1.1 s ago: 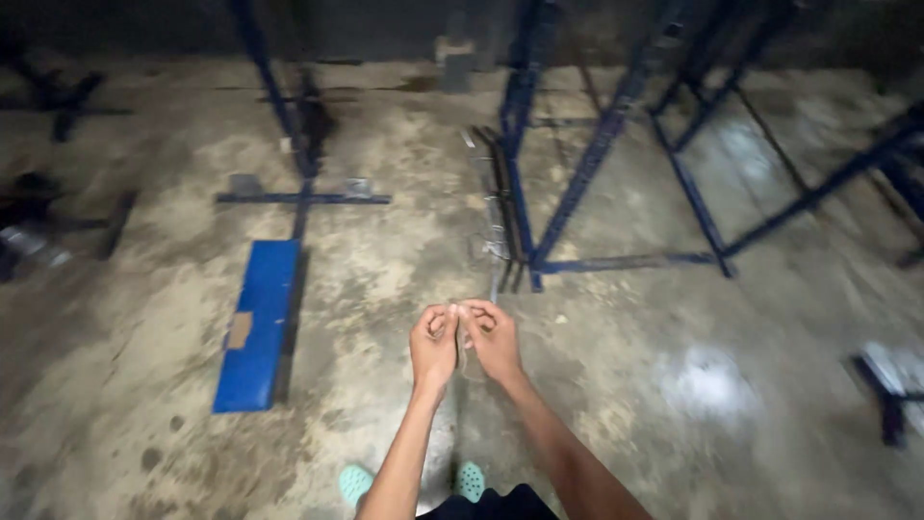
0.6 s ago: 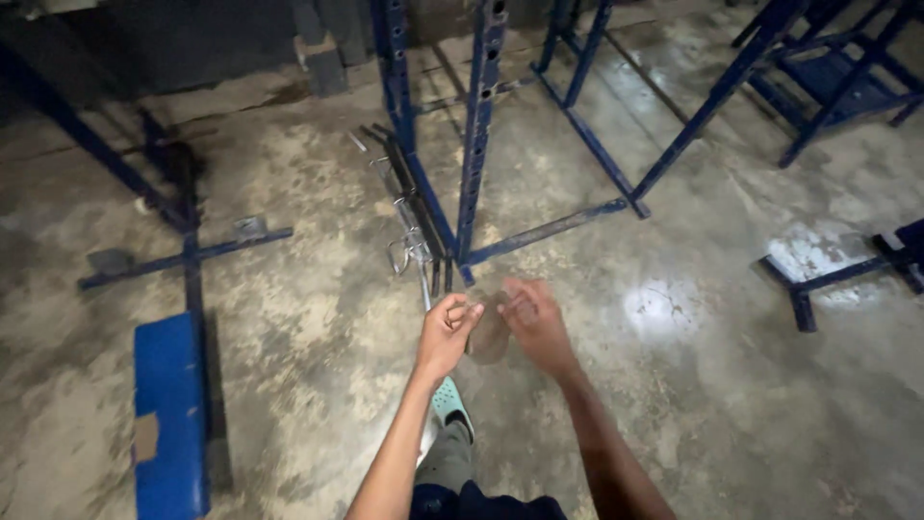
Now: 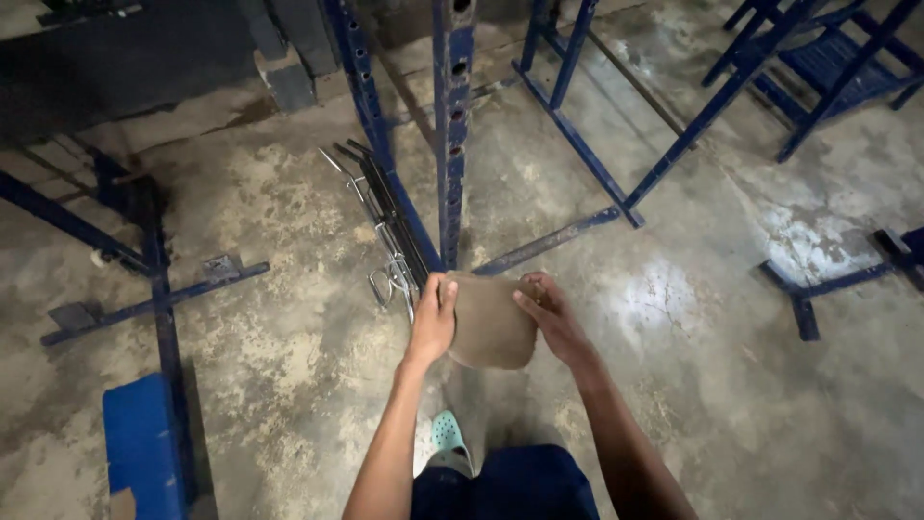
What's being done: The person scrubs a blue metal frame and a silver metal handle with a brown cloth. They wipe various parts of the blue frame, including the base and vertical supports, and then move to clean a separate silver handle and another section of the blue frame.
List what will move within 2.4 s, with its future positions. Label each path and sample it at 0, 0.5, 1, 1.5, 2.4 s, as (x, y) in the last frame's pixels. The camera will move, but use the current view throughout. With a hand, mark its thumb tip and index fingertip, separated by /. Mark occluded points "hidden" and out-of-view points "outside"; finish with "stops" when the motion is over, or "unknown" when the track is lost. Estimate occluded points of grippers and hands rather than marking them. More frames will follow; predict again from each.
brown cloth: (489, 321) (521, 242) (472, 134) (466, 114) (465, 92)
left hand: (453, 283)/(451, 282) (488, 210)/(482, 218) (485, 130)/(470, 125) (467, 97)/(447, 92) (465, 110)/(451, 110)
right hand: (522, 295)/(523, 287) (533, 235)/(514, 238) (473, 163)/(467, 160) (459, 123)/(467, 102) (452, 106)/(452, 83)

